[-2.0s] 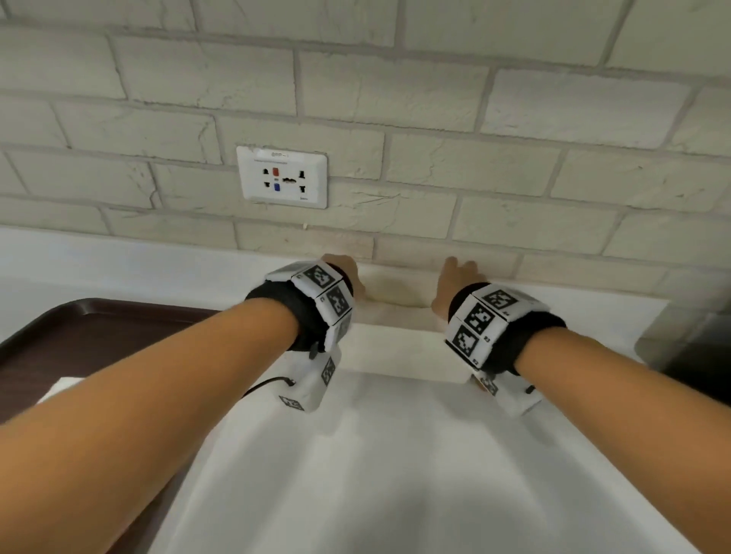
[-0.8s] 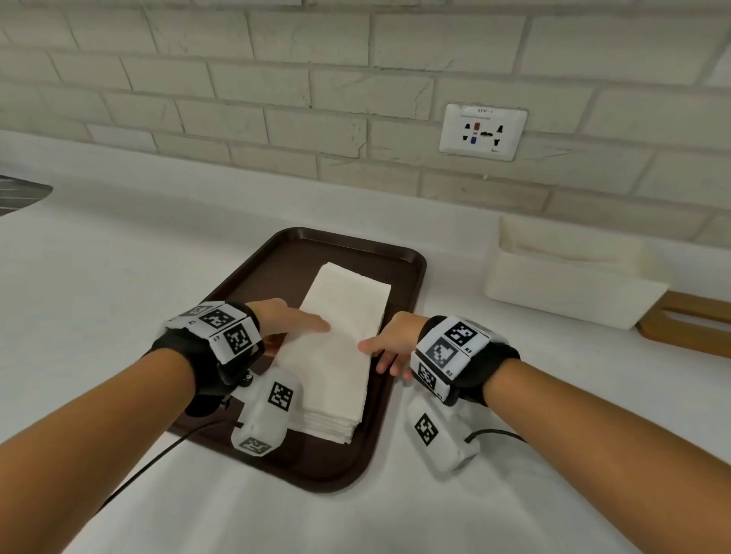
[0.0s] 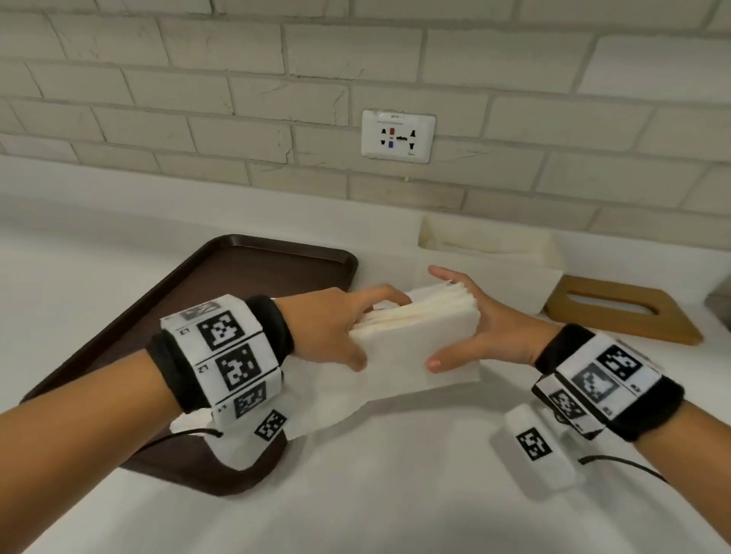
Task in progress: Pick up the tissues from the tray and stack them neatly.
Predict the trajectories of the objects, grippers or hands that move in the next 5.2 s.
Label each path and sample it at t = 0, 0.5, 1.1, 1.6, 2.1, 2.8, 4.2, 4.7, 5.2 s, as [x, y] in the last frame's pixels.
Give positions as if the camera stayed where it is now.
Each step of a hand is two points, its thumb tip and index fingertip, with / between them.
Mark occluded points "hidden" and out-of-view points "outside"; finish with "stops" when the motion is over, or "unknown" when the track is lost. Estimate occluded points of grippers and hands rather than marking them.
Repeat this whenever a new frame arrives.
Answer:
stack of white tissues: [394, 348] [607, 408] [603, 457] [564, 396] [568, 363] [560, 388] [639, 344] [687, 348] [692, 345]
left hand: [370, 360]/[412, 301] [567, 408]/[587, 353] [552, 487]/[511, 416] [498, 404]/[500, 357] [505, 377]/[506, 334] [523, 413]/[495, 340] [610, 333]/[605, 294] [695, 392]/[612, 293] [666, 365]/[635, 286]
right hand: [427, 366]/[421, 271] [632, 411]/[629, 346] [674, 497]/[666, 431] [630, 432]/[599, 374] [633, 407]/[591, 352] [621, 447]/[589, 391] [635, 363]/[617, 304] [705, 341]/[707, 295] [724, 334]/outside

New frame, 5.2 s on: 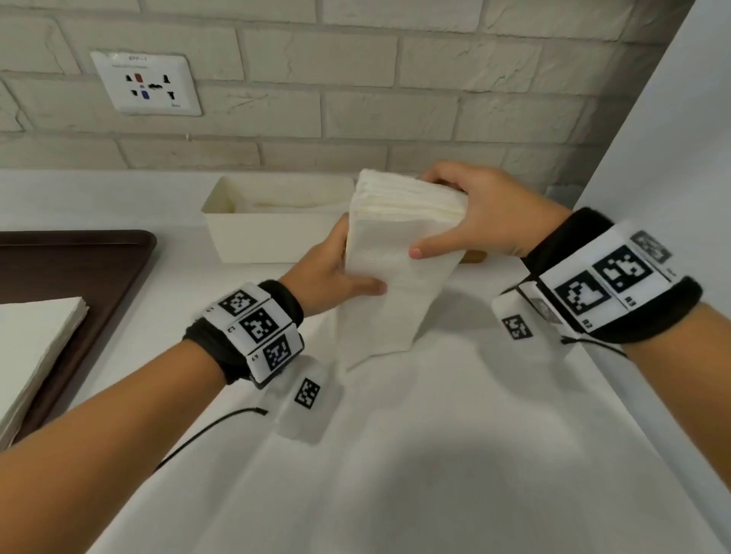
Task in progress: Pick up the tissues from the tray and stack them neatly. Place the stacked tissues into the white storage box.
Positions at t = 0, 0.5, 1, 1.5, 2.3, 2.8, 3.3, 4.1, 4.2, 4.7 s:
stack of white tissues: [394, 265] [367, 287] [371, 313] [369, 299] [292, 138] [279, 188] [281, 194] [285, 205] stops
left hand: [393, 287]/[375, 219] [309, 310]/[306, 278] [328, 338]/[320, 267] [332, 319]/[332, 280] [257, 162]/[257, 153] [260, 203]/[242, 198] [262, 215]/[235, 198] [274, 192]/[263, 220] [264, 186]/[264, 204] outside
right hand: [407, 250]/[411, 193] [416, 282]/[408, 243] [434, 343]/[414, 300] [415, 321]/[396, 276] [340, 146]/[341, 152] [317, 187]/[342, 194] [315, 205]/[336, 200] [314, 212]/[327, 214] [313, 204]/[326, 210] [74, 273]/[99, 249]

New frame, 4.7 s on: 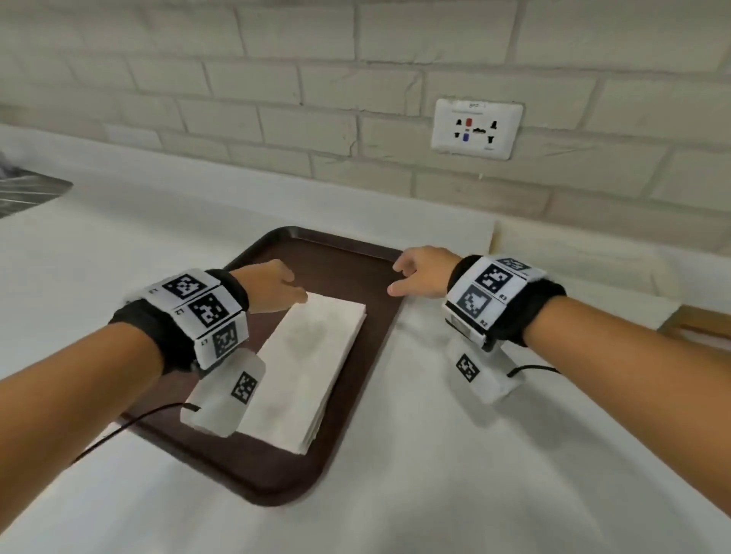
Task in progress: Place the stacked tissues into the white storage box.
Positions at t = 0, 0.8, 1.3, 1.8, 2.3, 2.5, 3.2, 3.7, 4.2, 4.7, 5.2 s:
stack of white tissues: [291, 368] [297, 360] [390, 312] [651, 418] [658, 419] [649, 421] [651, 389] [688, 380] outside [709, 365] [691, 312]
left hand: [307, 296]/[291, 278] [282, 380]/[263, 360] [338, 333]/[331, 322] [583, 400]/[581, 368] [606, 426]/[591, 379] [580, 423]/[573, 385] [603, 409]/[563, 345] [605, 379]/[615, 349] outside/[709, 353] [686, 402]/[662, 340] [707, 331]/[688, 300]
right hand: [386, 290]/[395, 270] [297, 325]/[321, 315] [443, 306]/[429, 266] outside/[713, 420] [706, 470]/[676, 406] [706, 471]/[675, 408] [707, 438]/[683, 380] outside outside [713, 357]/[705, 322] [689, 398]/[672, 346]

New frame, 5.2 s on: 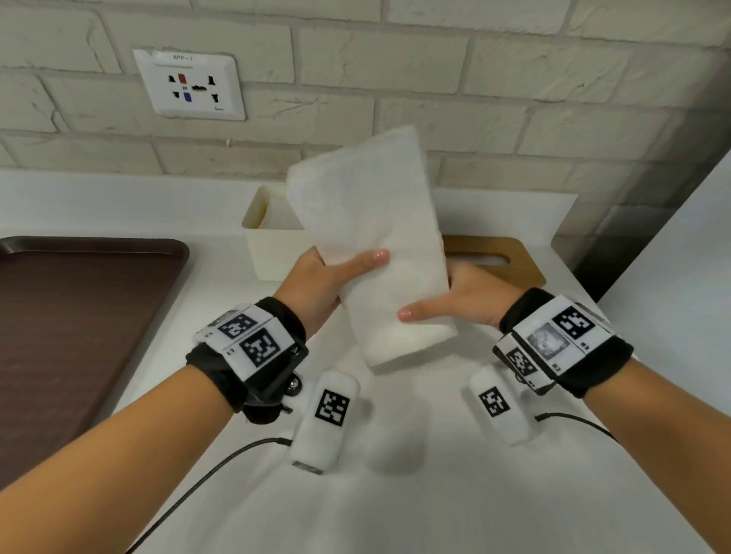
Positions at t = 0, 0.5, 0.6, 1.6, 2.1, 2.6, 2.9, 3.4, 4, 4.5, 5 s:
stack of white tissues: [377, 243] [374, 318] [375, 322] [370, 323] [362, 318] [360, 321] [357, 324] [347, 176] [343, 225] [351, 227] [337, 223]
slotted wooden lid: [489, 259] [489, 259] [489, 259] [489, 259] [489, 259] [489, 259] [489, 259] [489, 259] [489, 259] [489, 259] [456, 254]
left hand: [387, 257]/[384, 233] [323, 343]/[329, 306] [323, 351]/[327, 314] [317, 350]/[321, 301] [306, 351]/[304, 309] [322, 358]/[326, 306] [315, 358]/[314, 309] [295, 172]/[270, 142] [282, 202]/[266, 177] [318, 213]/[297, 211] [288, 238]/[240, 185]
right hand: [398, 317]/[391, 275] [428, 323]/[433, 282] [428, 344]/[429, 299] [428, 342]/[412, 307] [426, 336]/[415, 307] [407, 348]/[393, 302] [408, 351]/[396, 309] [374, 159]/[380, 159] [353, 210]/[382, 206] [372, 217]/[377, 223] [458, 290]/[439, 256]

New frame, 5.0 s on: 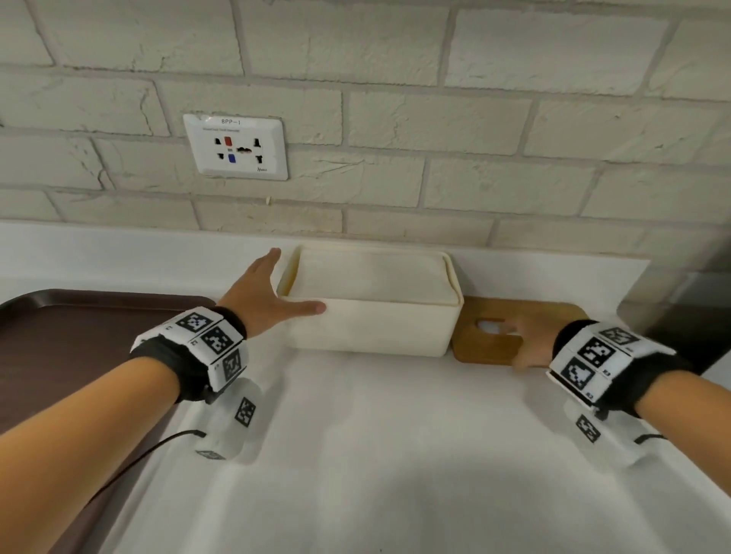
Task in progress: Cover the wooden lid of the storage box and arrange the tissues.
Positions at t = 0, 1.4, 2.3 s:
slotted wooden lid: [516, 330] [353, 269] [381, 273]
left hand: [325, 307]/[277, 246] [342, 314]/[317, 273] [350, 271]/[317, 242]
right hand: [515, 368]/[488, 324] [334, 299]/[325, 268] [440, 260]/[431, 248]

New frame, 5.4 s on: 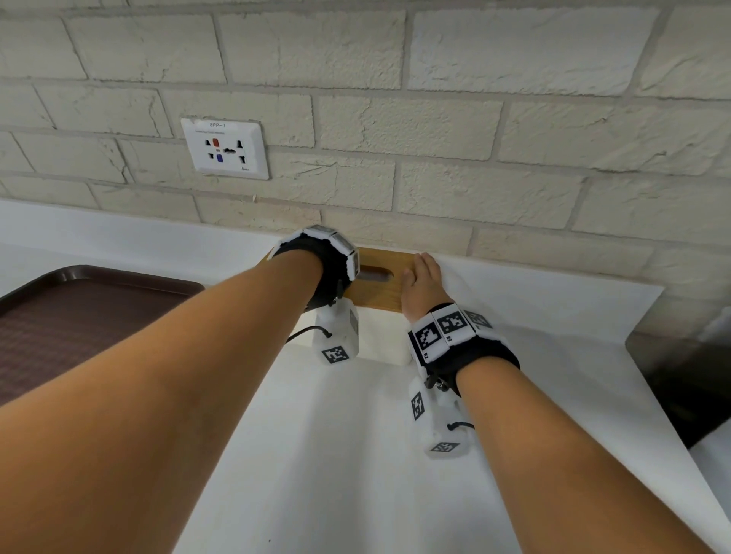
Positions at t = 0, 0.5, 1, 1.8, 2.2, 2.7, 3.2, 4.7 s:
right hand: [408, 267]/[416, 252] [407, 267]/[417, 252] [408, 266]/[417, 252] [409, 267]/[417, 251] [408, 267]/[416, 251] [407, 267]/[416, 252] [407, 269]/[417, 253] [371, 249]/[378, 254]

